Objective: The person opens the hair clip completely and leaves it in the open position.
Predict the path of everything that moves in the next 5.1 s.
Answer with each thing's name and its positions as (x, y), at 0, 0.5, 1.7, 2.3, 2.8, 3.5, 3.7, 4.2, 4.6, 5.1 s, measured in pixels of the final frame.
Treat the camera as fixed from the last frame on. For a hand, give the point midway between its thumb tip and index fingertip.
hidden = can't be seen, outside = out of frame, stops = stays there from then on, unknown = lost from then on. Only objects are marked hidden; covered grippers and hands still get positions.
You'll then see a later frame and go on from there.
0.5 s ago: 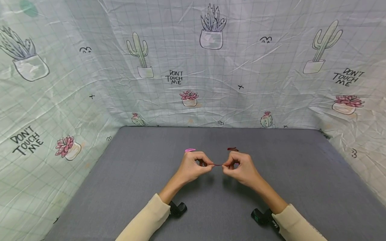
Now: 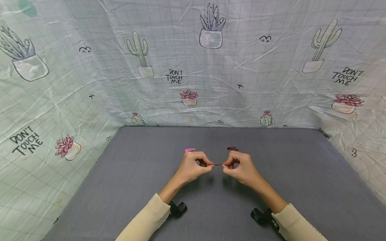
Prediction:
dark red hair clip: (218, 165) (219, 166) (219, 165) (218, 164) (217, 163) (217, 163) (217, 163) (217, 160) (218, 151) (218, 143)
left hand: (212, 168) (212, 168) (212, 169) (212, 168) (211, 167) (210, 167) (210, 166) (211, 163) (212, 154) (212, 144)
right hand: (224, 168) (225, 169) (225, 169) (225, 168) (224, 168) (223, 167) (223, 166) (223, 162) (222, 153) (222, 144)

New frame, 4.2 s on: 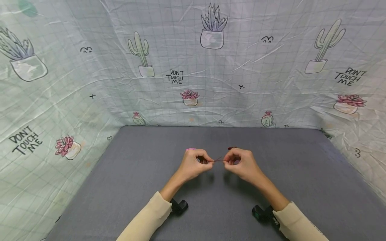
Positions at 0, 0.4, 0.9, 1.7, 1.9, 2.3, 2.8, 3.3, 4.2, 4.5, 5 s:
dark red hair clip: (218, 161) (219, 151) (219, 143) (217, 147) (217, 148) (217, 149) (217, 149) (218, 150) hidden hidden (219, 151)
left hand: (212, 164) (213, 154) (213, 144) (213, 147) (213, 148) (212, 148) (212, 149) (211, 148) (186, 148) (184, 154) (185, 157)
right hand: (224, 163) (223, 153) (223, 145) (221, 148) (220, 149) (220, 149) (220, 150) (221, 149) (206, 148) (197, 153) (193, 156)

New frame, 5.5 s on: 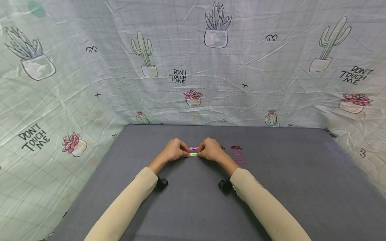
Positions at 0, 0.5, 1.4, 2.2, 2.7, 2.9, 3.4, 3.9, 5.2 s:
lime green hair clip: (194, 155) (194, 155) (202, 151) (219, 156) (224, 161) stops
left hand: (189, 155) (189, 156) (197, 152) (214, 158) (219, 162) (219, 163) (218, 166) stops
right hand: (197, 155) (198, 157) (206, 152) (224, 158) (228, 162) stops

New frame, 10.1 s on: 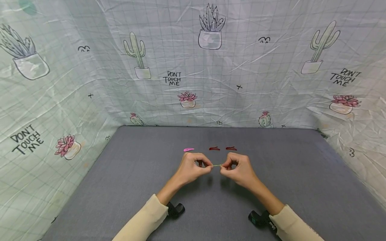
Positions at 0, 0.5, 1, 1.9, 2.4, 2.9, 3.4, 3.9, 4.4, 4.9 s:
lime green hair clip: (217, 165) (216, 164) (217, 164) (216, 163) (215, 162) (216, 158) (217, 147) (217, 152) (217, 155) (217, 155)
left hand: (211, 168) (210, 167) (210, 167) (210, 166) (209, 165) (210, 160) (211, 149) (212, 152) (212, 156) (211, 156)
right hand: (223, 170) (223, 170) (222, 170) (222, 168) (220, 166) (221, 160) (221, 150) (221, 154) (221, 158) (221, 157)

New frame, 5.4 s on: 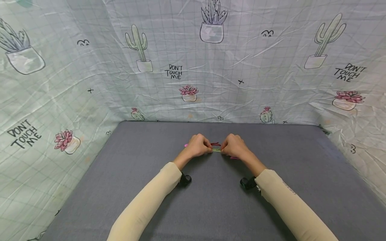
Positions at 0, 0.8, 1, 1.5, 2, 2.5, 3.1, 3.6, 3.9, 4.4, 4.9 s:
pink hair clip: (186, 145) (186, 145) (186, 145) (188, 144) (189, 144) (188, 144) (190, 143) (195, 143) (201, 145) (212, 152) (216, 157)
left hand: (211, 151) (190, 138) (185, 140) (183, 144) (184, 145) (184, 145) (185, 144) (190, 143) (195, 145) (205, 152) (210, 158)
right hand: (220, 152) (210, 142) (203, 142) (193, 143) (192, 144) (193, 145) (194, 143) (200, 143) (206, 145) (216, 152) (220, 158)

